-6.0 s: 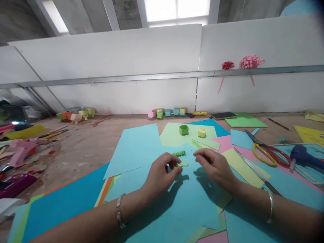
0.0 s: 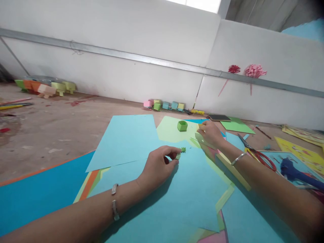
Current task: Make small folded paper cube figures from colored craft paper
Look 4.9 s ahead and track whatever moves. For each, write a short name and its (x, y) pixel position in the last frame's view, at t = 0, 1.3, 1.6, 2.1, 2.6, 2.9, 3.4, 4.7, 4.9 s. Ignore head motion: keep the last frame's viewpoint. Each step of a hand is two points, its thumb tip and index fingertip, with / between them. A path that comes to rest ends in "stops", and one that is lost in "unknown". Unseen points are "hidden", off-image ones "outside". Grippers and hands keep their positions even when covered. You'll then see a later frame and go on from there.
yellow paper cube: (201, 127) (186, 156) (185, 156) (185, 155) (185, 153) (190, 149) (191, 151) (187, 154) (188, 154)
left hand: (175, 160)/(181, 154) (173, 159)/(177, 148) (174, 160)/(178, 148) (175, 160)/(177, 150) (176, 161)/(177, 149) (177, 159)/(177, 151) (184, 162)/(185, 155) (179, 163)/(181, 160) (179, 165)/(181, 161)
right hand: (198, 130)/(199, 132) (187, 163)/(185, 162) (186, 162)/(184, 162) (186, 162)/(185, 163) (186, 161)/(181, 157) (187, 158)/(184, 157) (188, 158)/(184, 155) (196, 159)/(183, 162) (196, 158)/(184, 162)

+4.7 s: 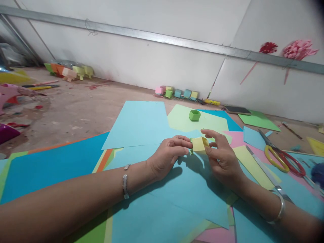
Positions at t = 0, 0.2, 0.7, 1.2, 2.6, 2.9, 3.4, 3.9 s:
yellow paper cube: (199, 144) (200, 145) (200, 146) (207, 141) (194, 156) (197, 157) (197, 157) (194, 152)
green paper cube: (194, 115) (194, 115) (194, 115) (194, 115) (194, 115) (194, 115) (194, 115) (220, 141)
light green folded paper piece: (191, 148) (192, 149) (191, 150) (199, 147) (187, 159) (187, 159) (187, 159) (195, 161)
left hand: (190, 153)/(192, 149) (190, 154)/(193, 150) (190, 155)/(193, 150) (184, 153)/(188, 147) (177, 156)/(196, 144) (174, 151)/(186, 137) (176, 141)/(185, 134) (191, 148)/(191, 149)
right hand: (209, 150)/(193, 152) (209, 150)/(194, 153) (209, 152)/(196, 155) (212, 149)/(205, 145) (209, 161)/(201, 162) (217, 155)/(205, 148) (201, 115)/(196, 114) (224, 143)/(224, 149)

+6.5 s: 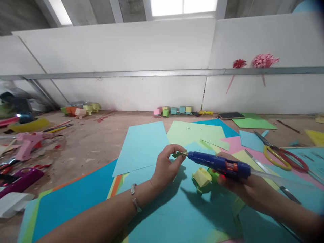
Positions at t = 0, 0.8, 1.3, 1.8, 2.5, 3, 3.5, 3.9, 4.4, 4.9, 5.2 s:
yellow paper cube: (202, 178) (202, 178) (202, 178) (202, 178) (202, 178) (202, 178) (202, 178) (200, 174) (199, 168) (198, 173) (198, 173)
light green folded paper piece: (198, 188) (198, 188) (198, 188) (198, 188) (198, 188) (198, 188) (198, 188) (195, 166) hidden hidden hidden
green accordion-folded paper strip: (179, 154) (180, 156) (181, 156) (184, 155) (188, 162) (195, 168) (224, 183) (213, 190) (211, 165) hidden hidden
blue hot glue gun: (222, 165) (222, 166) (223, 167) (299, 138) outside outside stops
left hand: (184, 154)/(184, 155) (182, 155)/(184, 157) (183, 155)/(185, 157) (185, 156)/(185, 157) (192, 160)/(186, 157) (201, 175)/(190, 172) (188, 173)/(191, 171) (198, 184)/(196, 164) (199, 177)/(198, 162) (200, 182)/(201, 166) (201, 182)/(201, 167)
right hand: (215, 173)/(214, 171) (216, 175)/(220, 178) (215, 176)/(222, 181) (294, 144)/(299, 141) (271, 161)/(262, 161) (195, 166)/(196, 168) (213, 166)/(220, 175) (207, 171)/(212, 180) (215, 166)/(216, 174) (207, 166)/(207, 175) (207, 167)/(208, 178)

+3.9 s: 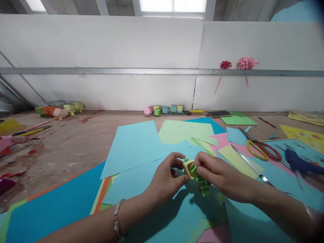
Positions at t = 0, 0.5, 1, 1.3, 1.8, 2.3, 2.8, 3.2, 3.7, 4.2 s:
yellow paper cube: (190, 169) (189, 163) (188, 168) (188, 168) (190, 169) (192, 169) (194, 172) stops
green accordion-folded paper strip: (201, 182) (199, 159) hidden hidden hidden hidden (197, 168) hidden hidden hidden
left hand: (188, 179)/(186, 160) (189, 172)/(188, 158) (190, 177)/(191, 161) (191, 176)/(191, 162) (192, 178)/(191, 163) (194, 178)/(193, 164) (193, 177)/(194, 166) (193, 176)/(193, 165) (197, 179)/(196, 168) (197, 178)/(194, 167)
right hand: (196, 165)/(201, 173) (203, 160)/(204, 167) (196, 161)/(196, 169) (197, 162)/(197, 172) (196, 161)/(200, 174) (198, 159)/(200, 171) (199, 158)/(200, 169) (196, 163)/(198, 175) (199, 162)/(195, 168) (196, 167)/(195, 175)

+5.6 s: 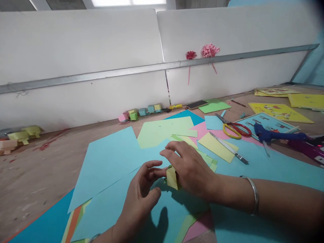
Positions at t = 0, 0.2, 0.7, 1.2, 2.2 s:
yellow paper cube: (172, 178) (172, 178) (173, 178) (173, 178) (165, 173)
light green folded paper piece: (166, 180) (165, 181) (166, 182) (166, 182) (156, 180)
left hand: (159, 189)/(160, 164) (159, 191)/(160, 166) (158, 191)/(160, 167) (157, 192)/(160, 169) (161, 181)/(167, 165)
right hand: (166, 163)/(162, 156) (166, 164)/(162, 155) (168, 164)/(163, 154) (170, 163)/(163, 154) (172, 173)/(155, 158)

